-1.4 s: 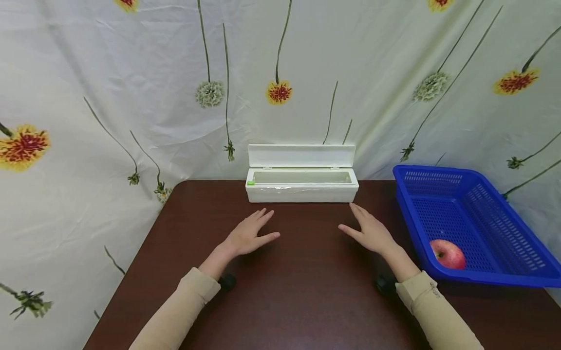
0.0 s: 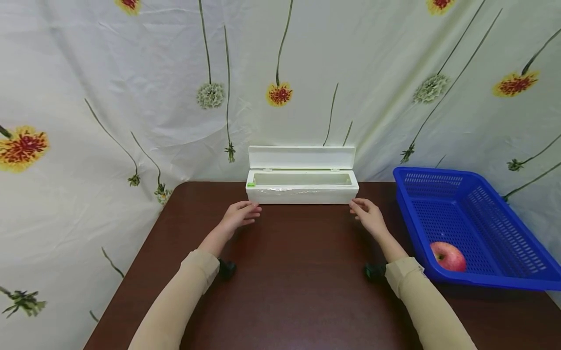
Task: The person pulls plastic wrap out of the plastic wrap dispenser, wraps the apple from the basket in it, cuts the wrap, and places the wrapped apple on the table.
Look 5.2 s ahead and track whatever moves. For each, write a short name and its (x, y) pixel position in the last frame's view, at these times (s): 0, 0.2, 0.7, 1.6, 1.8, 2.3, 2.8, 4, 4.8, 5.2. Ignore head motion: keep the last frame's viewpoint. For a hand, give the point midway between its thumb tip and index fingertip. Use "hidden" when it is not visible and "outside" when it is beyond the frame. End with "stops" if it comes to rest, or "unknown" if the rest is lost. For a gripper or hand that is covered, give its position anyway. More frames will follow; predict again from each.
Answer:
left hand: (247, 204) (245, 200) (244, 194) (247, 191) (247, 191) (247, 193) (247, 197) (245, 204) (244, 210) (243, 212)
right hand: (340, 201) (342, 198) (344, 190) (340, 185) (340, 185) (340, 189) (341, 196) (343, 204) (344, 210) (345, 213)

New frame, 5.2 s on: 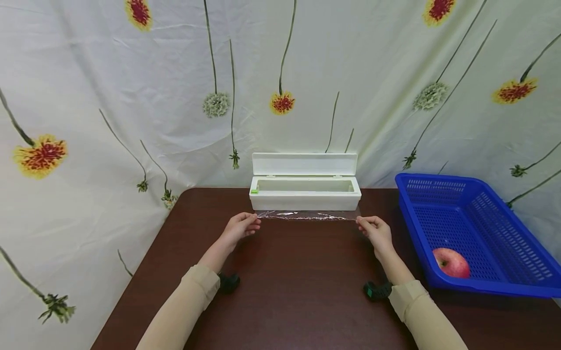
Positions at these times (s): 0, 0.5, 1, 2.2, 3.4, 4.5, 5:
clear plastic wrap sheet: (307, 205) (307, 207) (307, 208) (308, 212) (307, 215) (308, 219) (307, 221)
left hand: (247, 216) (246, 219) (246, 223) (244, 230) (243, 237) (241, 246) (241, 250)
right hand: (347, 218) (348, 221) (349, 224) (353, 231) (354, 237) (356, 247) (356, 251)

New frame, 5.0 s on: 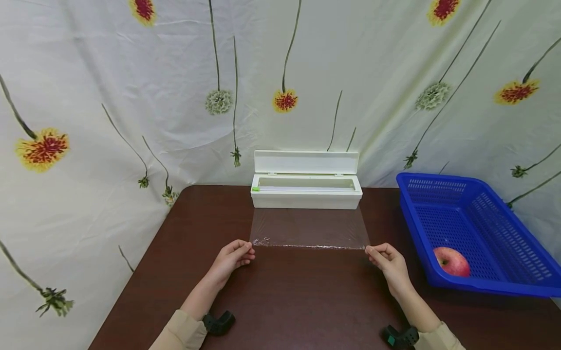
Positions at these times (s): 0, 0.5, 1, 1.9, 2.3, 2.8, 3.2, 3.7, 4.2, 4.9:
clear plastic wrap sheet: (309, 219) (308, 220) (308, 222) (308, 225) (309, 226) (310, 227) (310, 229) (310, 230) (310, 233) (310, 236)
left hand: (242, 246) (240, 248) (240, 252) (239, 256) (238, 259) (237, 262) (237, 264) (236, 266) (235, 271) (233, 278)
right hand: (357, 249) (358, 252) (359, 255) (361, 260) (362, 263) (363, 265) (365, 268) (367, 272) (369, 277) (371, 284)

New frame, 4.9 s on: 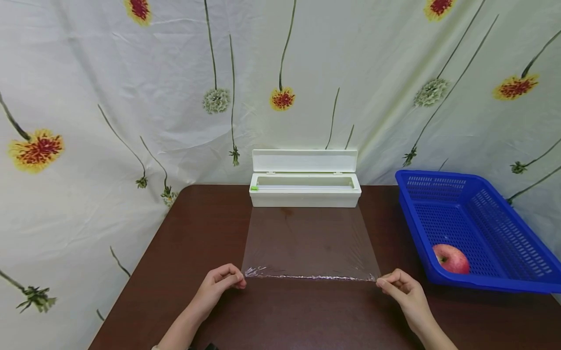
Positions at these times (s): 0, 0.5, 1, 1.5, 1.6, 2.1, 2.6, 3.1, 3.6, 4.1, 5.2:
left hand: (231, 277) (233, 278) (239, 277) (241, 273) (242, 272) (243, 270) (245, 269) stops
right hand: (370, 282) (368, 281) (363, 278) (360, 272) (361, 271) (360, 267) (358, 265) (358, 261) (356, 262) (367, 251) (440, 226)

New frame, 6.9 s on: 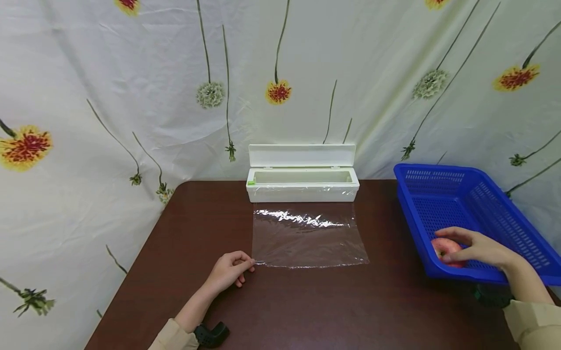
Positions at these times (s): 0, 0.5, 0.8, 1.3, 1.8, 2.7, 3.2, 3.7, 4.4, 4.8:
red apple: (448, 253) (449, 253) (448, 247) (452, 236) (448, 224) (391, 208) (364, 205) (343, 208) (325, 216) (316, 223)
right hand: (430, 243) (430, 243) (431, 236) (436, 224) (432, 212) (380, 199) (354, 197) (336, 199) (318, 207) (308, 214)

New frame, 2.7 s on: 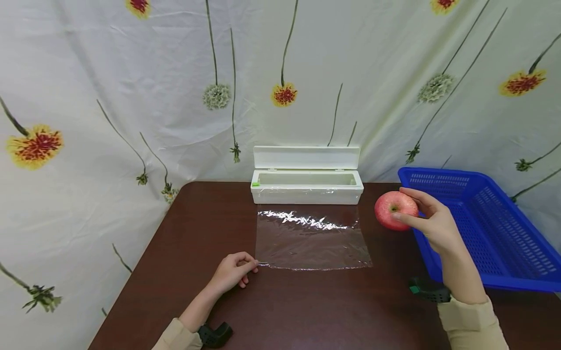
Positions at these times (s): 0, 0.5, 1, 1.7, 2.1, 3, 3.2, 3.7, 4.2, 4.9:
red apple: (396, 211) (369, 208) (348, 210) (329, 218) (321, 225) (311, 233) stops
right hand: (385, 202) (359, 199) (340, 201) (322, 209) (312, 216) (302, 225) (302, 225) (304, 224) (304, 222) (310, 221)

